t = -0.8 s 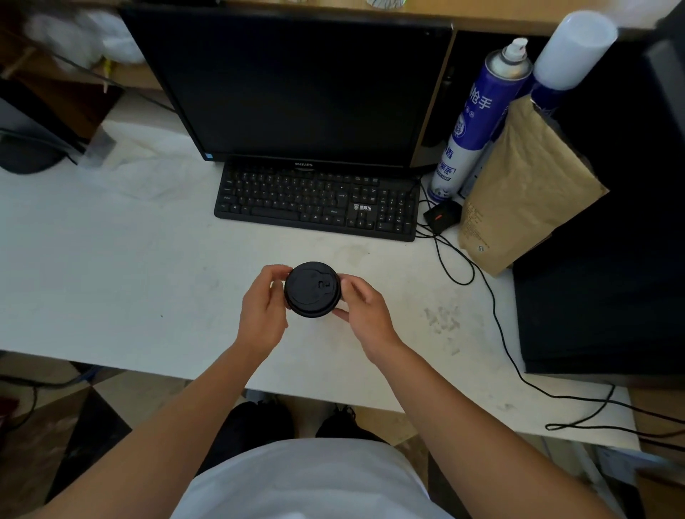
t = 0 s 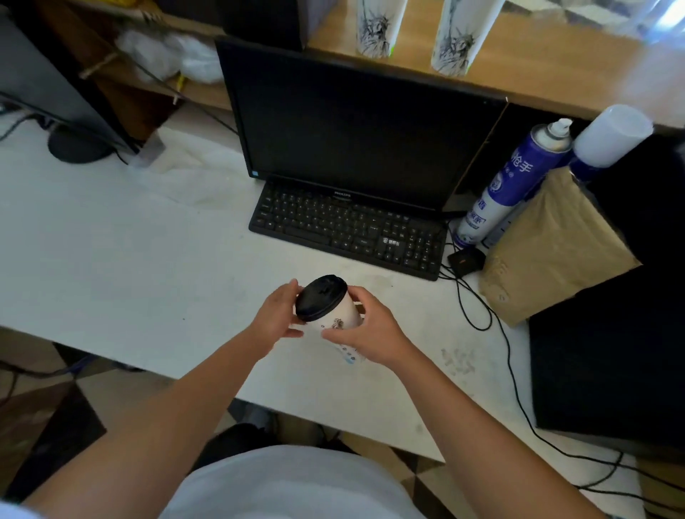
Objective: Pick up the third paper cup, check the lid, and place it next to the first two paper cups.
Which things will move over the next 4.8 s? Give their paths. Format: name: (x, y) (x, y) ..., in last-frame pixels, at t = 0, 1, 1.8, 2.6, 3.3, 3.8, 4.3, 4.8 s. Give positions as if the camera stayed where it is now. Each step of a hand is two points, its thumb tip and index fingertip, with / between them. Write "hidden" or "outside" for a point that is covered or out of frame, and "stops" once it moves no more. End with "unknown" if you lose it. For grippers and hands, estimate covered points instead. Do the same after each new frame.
white paper cup with black lid: (332, 316) (357, 257) (323, 288) (369, 249) (562, 29) (558, 24) (567, 22) (569, 22)
left hand: (297, 283)/(308, 296) (248, 320)/(235, 284) (246, 317)/(233, 282) (352, 277)/(373, 231) (530, 54)/(549, 2) (519, 63)/outside (523, 61)/outside (520, 63)/(536, 6)
right hand: (321, 333)/(338, 289) (336, 283)/(329, 246) (301, 296)/(345, 273) (354, 274)/(392, 237) (555, 43)/(595, 7) (560, 37)/outside (567, 39)/(597, 9) (567, 38)/(596, 13)

